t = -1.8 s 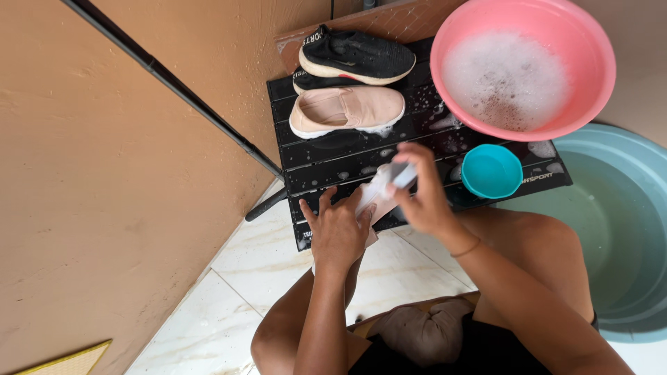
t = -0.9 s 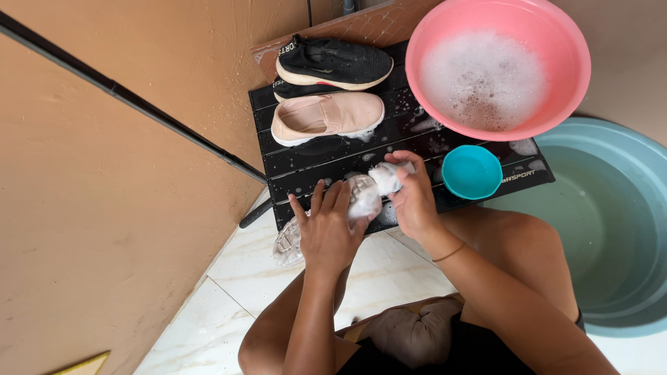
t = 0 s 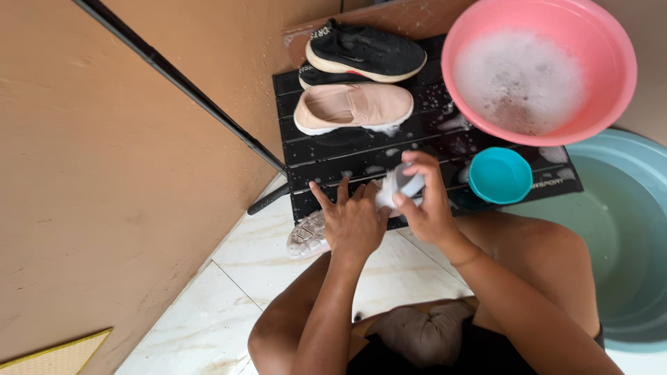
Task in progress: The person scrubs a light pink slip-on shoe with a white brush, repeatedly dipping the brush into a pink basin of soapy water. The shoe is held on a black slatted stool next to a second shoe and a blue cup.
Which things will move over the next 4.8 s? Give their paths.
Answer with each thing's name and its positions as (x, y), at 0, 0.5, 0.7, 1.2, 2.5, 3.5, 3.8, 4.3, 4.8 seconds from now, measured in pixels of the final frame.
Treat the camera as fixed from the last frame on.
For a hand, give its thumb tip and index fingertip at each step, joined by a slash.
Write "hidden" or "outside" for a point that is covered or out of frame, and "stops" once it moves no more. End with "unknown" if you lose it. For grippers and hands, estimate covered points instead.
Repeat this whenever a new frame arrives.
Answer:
light pink slip-on shoe: (342, 220) (345, 218) (345, 217) (361, 206) (377, 202) (380, 197) (383, 192) stops
white scrubbing brush: (401, 186) (402, 188) (409, 171) (418, 165) (417, 157) (388, 190) (393, 182) (405, 158) (388, 182)
left hand: (384, 211)/(373, 187) (381, 213)/(374, 185) (388, 209)/(381, 179) (347, 228)/(340, 205) (374, 224)/(355, 202) (385, 229)/(364, 201) (390, 228)/(367, 201) (389, 242)/(368, 201) (387, 235)/(364, 203)
right hand: (394, 193)/(406, 173) (391, 197)/(404, 177) (401, 174)/(414, 160) (407, 165)/(422, 153) (405, 163)/(424, 142) (374, 205)/(381, 179) (381, 194)/(387, 172) (395, 170)/(400, 155) (378, 198)/(380, 174)

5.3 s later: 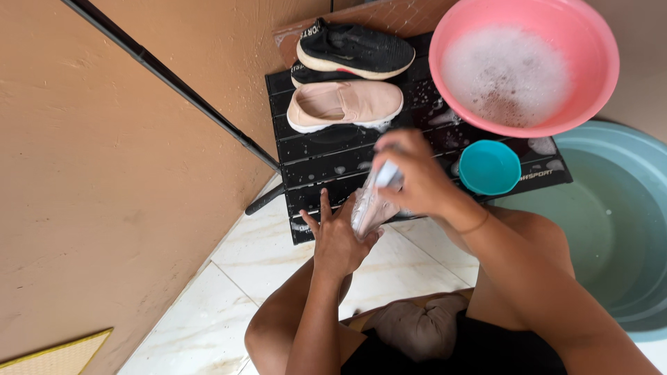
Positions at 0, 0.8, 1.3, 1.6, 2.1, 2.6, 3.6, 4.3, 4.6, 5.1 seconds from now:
light pink slip-on shoe: (377, 198) (382, 186) (381, 186) (380, 186) (375, 191) (381, 183) (384, 179) (382, 180) (382, 182) (379, 187)
white scrubbing brush: (387, 175) (429, 128) (488, 98) (451, 110) (392, 157) (370, 201) (369, 206) (373, 190) (371, 191) (376, 179)
left hand: (377, 236)/(355, 196) (375, 233)/(355, 195) (374, 235)/(355, 198) (372, 227)/(354, 196) (376, 222)/(355, 194) stops
right hand: (377, 189)/(377, 172) (411, 137)/(423, 115) (476, 113)/(487, 98) (435, 124)/(451, 90) (381, 171)/(384, 156) (366, 224)/(356, 197) (360, 227)/(363, 210) (362, 208)/(359, 185) (360, 209)/(356, 179) (370, 191)/(369, 173)

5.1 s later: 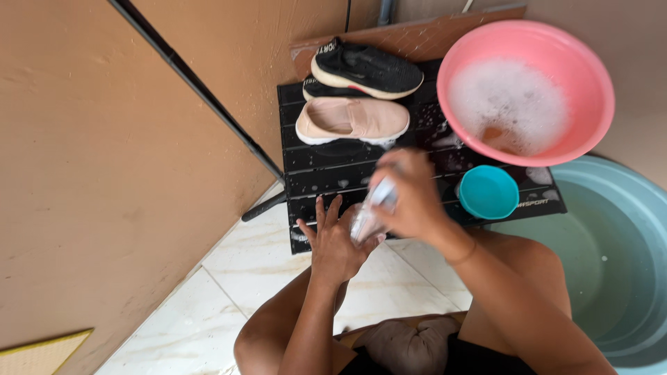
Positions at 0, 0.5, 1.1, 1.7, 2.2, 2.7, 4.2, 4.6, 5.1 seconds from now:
white scrubbing brush: (380, 194) (387, 191) (390, 186) (405, 165) (401, 171) (380, 202) (394, 181) (372, 216) (435, 144)
right hand: (373, 206)/(374, 187) (376, 204)/(377, 182) (378, 200)/(382, 184) (390, 182)/(403, 150) (391, 184)/(400, 166) (366, 221)/(376, 193) (382, 194)/(387, 175) (364, 241)/(364, 216) (429, 140)/(438, 127)

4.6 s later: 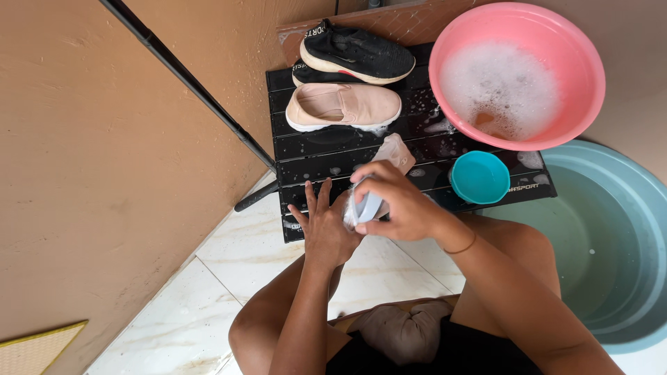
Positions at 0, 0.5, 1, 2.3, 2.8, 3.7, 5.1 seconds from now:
white scrubbing brush: (365, 204) (427, 130) (408, 138) (392, 154) (372, 185) (384, 157) (382, 174)
right hand: (357, 229)/(357, 204) (421, 127)/(430, 113) (391, 148)/(402, 127) (377, 168)/(384, 146) (360, 197)/(365, 174) (373, 168)/(381, 149) (368, 193)/(371, 169)

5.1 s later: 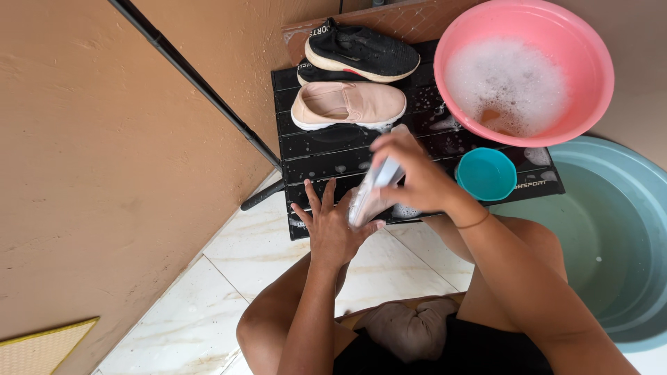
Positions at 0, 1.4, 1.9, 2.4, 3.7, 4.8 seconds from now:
light pink slip-on shoe: (379, 179) (381, 178) (382, 174) (382, 175) (356, 183) (339, 196)
white scrubbing brush: (386, 172) (380, 171) (367, 199) (369, 197) (489, 100) (392, 156)
left hand: (382, 227)/(356, 193) (383, 226)/(354, 190) (373, 234)/(352, 193) (371, 231)/(351, 193) (342, 207)/(323, 178) (368, 193)/(350, 169)
right hand: (372, 191)/(375, 167) (368, 190)/(370, 163) (359, 228)/(361, 199) (356, 212)/(361, 187) (475, 110)/(496, 93) (386, 159)/(392, 153)

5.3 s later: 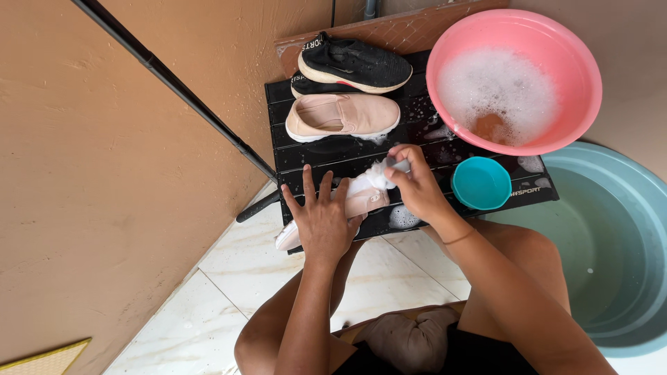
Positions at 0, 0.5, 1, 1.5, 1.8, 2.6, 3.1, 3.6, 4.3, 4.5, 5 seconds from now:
light pink slip-on shoe: (336, 210) (334, 212) (334, 213) (338, 206) (342, 209) (365, 202) (371, 201) (375, 196) (373, 192) stops
white scrubbing brush: (390, 172) (388, 173) (388, 174) (396, 165) (396, 167) (377, 189) (399, 152) (363, 210) (369, 198) (394, 154) (393, 155)
left hand: (362, 218)/(346, 182) (363, 220)/(349, 183) (364, 218)/(347, 183) (349, 229)/(335, 182) (334, 226)/(325, 202) (364, 229)/(346, 203) (376, 247)/(349, 204) (374, 234)/(354, 204) (373, 237)/(350, 201) (373, 245)/(347, 201) (373, 247)/(346, 200)
right hand: (387, 171)/(394, 166) (382, 174)/(393, 168) (383, 174)/(394, 170) (398, 154)/(400, 149) (389, 158)/(395, 149) (362, 201)/(371, 184) (386, 156)/(399, 144) (351, 229)/(356, 210) (353, 213)/(363, 194) (380, 163)/(394, 149) (380, 162)/(393, 149)

